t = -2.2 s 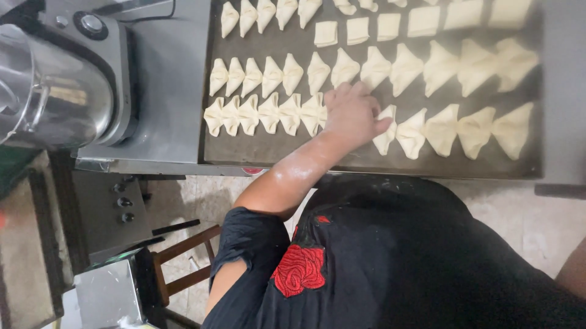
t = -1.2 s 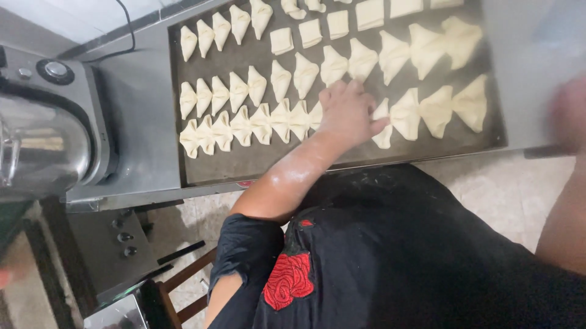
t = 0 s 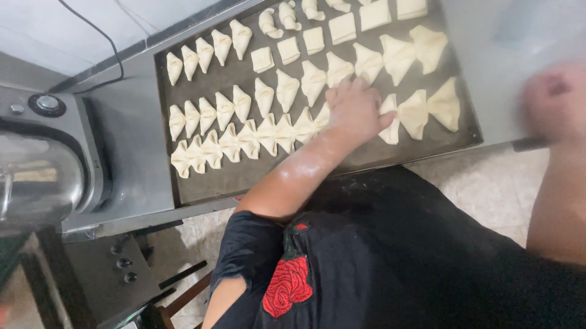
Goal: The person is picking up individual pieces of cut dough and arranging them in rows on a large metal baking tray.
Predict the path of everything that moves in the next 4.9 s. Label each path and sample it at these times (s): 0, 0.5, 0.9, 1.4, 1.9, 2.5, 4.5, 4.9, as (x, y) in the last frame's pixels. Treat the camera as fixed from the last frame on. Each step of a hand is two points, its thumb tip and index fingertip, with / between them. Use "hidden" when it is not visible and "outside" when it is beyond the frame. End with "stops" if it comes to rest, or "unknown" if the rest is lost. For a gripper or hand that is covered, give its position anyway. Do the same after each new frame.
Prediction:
folded dough pastry: (389, 120) (384, 113) stops
rectangular dough piece: hidden hidden hidden hidden hidden hidden outside (481, 162)
left hand: (396, 113)/(376, 116) (387, 103)/(369, 101) (421, 111)/(398, 115) (408, 98)/(390, 102) (447, 105)/(425, 108) (443, 101)/(422, 88) (400, 185)/(395, 187) (471, 179)/(457, 161)
right hand: (550, 89)/(543, 94) (539, 81)/(538, 93) (539, 80)/(538, 102) (536, 85)/(533, 115) (533, 84)/(533, 96) (524, 83)/(526, 85) unknown

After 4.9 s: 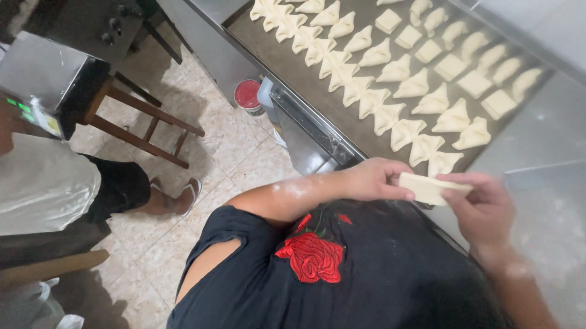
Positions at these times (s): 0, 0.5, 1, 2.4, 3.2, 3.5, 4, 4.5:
rectangular dough piece: (430, 188) (382, 168) (337, 144) (232, 6) (241, 22) stops
left hand: (409, 199)/(414, 186) (373, 168)/(376, 161) (336, 151)/(344, 143) (222, 27)/(237, 26) (229, 25)/(237, 25) (236, 36)/(238, 39) (235, 38)/(238, 41) (231, 15)/(234, 27)
right hand: (446, 186)/(450, 180) (394, 201)/(402, 169) (352, 156)/(349, 158) (256, 11)/(251, 8) (271, 22)/(258, 33) (270, 25)/(262, 32) (273, 24)/(269, 31) (271, 17)/(267, 24)

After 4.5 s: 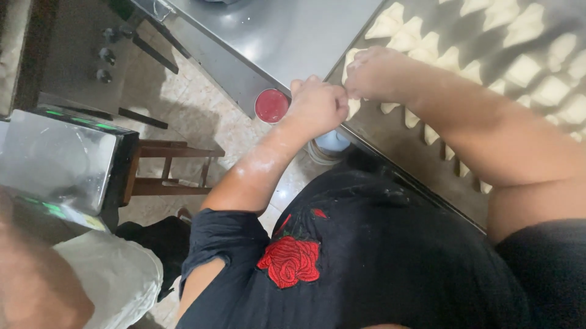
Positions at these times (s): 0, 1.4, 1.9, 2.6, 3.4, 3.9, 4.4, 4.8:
rectangular dough piece: (352, 106) (343, 102) (342, 105) (344, 101) (344, 96) stops
rectangular dough piece: hidden hidden hidden hidden outside outside outside (473, 218)
left hand: (340, 102)/(340, 113) (338, 92)/(320, 64) (333, 96)/(314, 61) (345, 121)/(350, 93) (418, 180)/(415, 156) (436, 201)/(442, 200) (483, 248)/(485, 245) (486, 280)/(490, 279)
right hand: (380, 88)/(374, 98) (328, 80)/(335, 78) (322, 85)/(331, 78) (407, 135)/(402, 133) outside outside outside (502, 226)/(512, 217)

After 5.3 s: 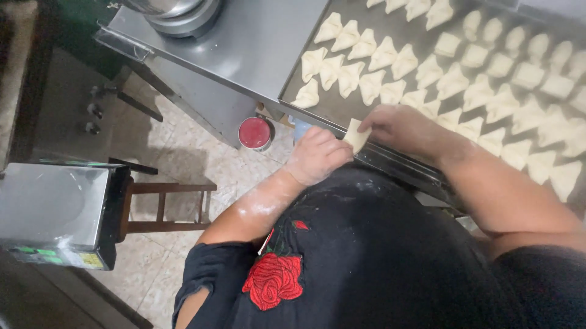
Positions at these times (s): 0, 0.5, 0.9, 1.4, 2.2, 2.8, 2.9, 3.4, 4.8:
rectangular dough piece: (356, 135) (334, 102) (334, 105) (331, 108) (329, 108) (329, 110) (327, 109) (321, 106) (323, 104)
left hand: (356, 155)/(348, 152) (333, 118)/(327, 113) (331, 118)/(327, 116) (323, 99)/(320, 104) (312, 90)/(305, 74) (303, 74)/(303, 78) (306, 85)/(301, 77) (312, 96)/(307, 91) (323, 95)/(331, 91)
right hand: (372, 133)/(360, 125) (342, 92)/(339, 92) (344, 101)/(348, 95) (333, 105)/(335, 96) (313, 96)/(315, 89) (311, 93)/(315, 91) (310, 91)/(314, 90) (324, 101)/(324, 96) (416, 161)/(415, 158)

